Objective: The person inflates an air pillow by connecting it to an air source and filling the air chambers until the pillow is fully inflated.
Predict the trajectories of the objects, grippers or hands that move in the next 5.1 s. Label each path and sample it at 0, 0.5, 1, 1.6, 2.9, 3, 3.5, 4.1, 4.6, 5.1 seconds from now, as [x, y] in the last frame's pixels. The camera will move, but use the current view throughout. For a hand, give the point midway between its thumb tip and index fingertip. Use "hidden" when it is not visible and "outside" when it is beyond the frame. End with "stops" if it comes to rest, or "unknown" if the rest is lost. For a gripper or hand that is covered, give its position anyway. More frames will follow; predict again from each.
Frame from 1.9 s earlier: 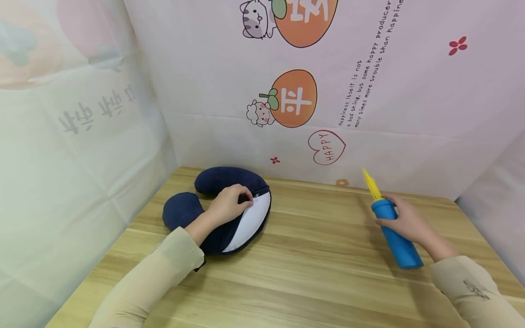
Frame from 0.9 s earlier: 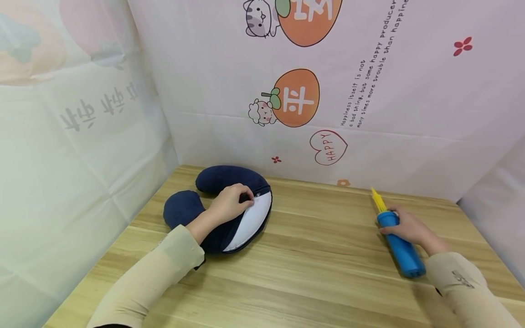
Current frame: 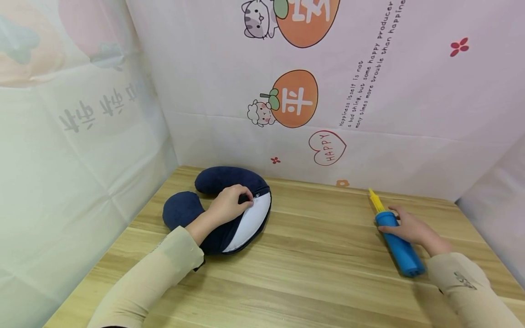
right hand: [391, 217] [391, 218] [396, 217] [394, 218] [280, 189] [274, 192] [269, 195] [272, 196] [265, 202] [267, 203]

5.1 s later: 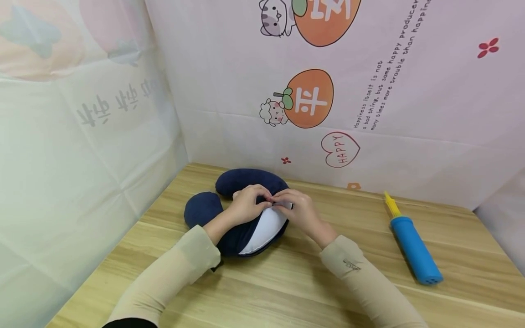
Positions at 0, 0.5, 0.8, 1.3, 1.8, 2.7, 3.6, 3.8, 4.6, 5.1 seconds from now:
navy U-shaped neck pillow: [253, 213] [252, 213] [251, 214] [251, 214] [250, 213] [251, 212] [262, 215] [262, 214] [266, 213] [270, 213]
left hand: [277, 203] [277, 205] [278, 205] [279, 206] [272, 208] [277, 203] [293, 221] [290, 213] [291, 217] [292, 219]
right hand: [278, 204] [279, 205] [278, 204] [279, 207] [281, 208] [283, 210] [301, 199] [302, 199] [308, 209] [310, 216]

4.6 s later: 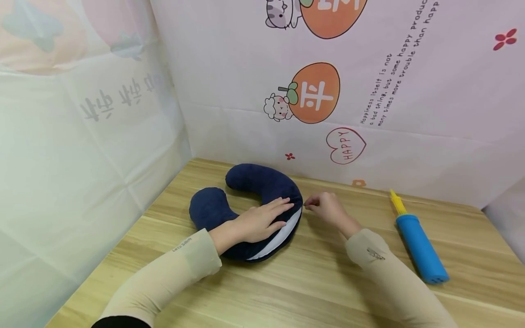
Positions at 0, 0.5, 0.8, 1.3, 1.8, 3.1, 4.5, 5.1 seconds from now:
navy U-shaped neck pillow: [269, 210] [273, 210] [275, 209] [278, 210] [275, 210] [278, 209] [285, 208] [287, 209]
right hand: [312, 206] [314, 213] [316, 216] [317, 221] [316, 210] [310, 226] [323, 221] [316, 230]

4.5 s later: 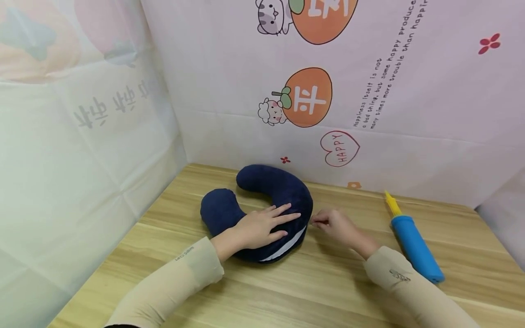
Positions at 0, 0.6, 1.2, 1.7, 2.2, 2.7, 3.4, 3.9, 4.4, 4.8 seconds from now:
navy U-shaped neck pillow: [281, 211] [282, 212] [276, 211] [279, 212] [285, 213] [285, 213] [286, 212] [295, 215] [301, 215] [300, 215]
right hand: [318, 224] [312, 232] [301, 238] [313, 223] [323, 223] [318, 237] [304, 255] [329, 249] [337, 250] [336, 245]

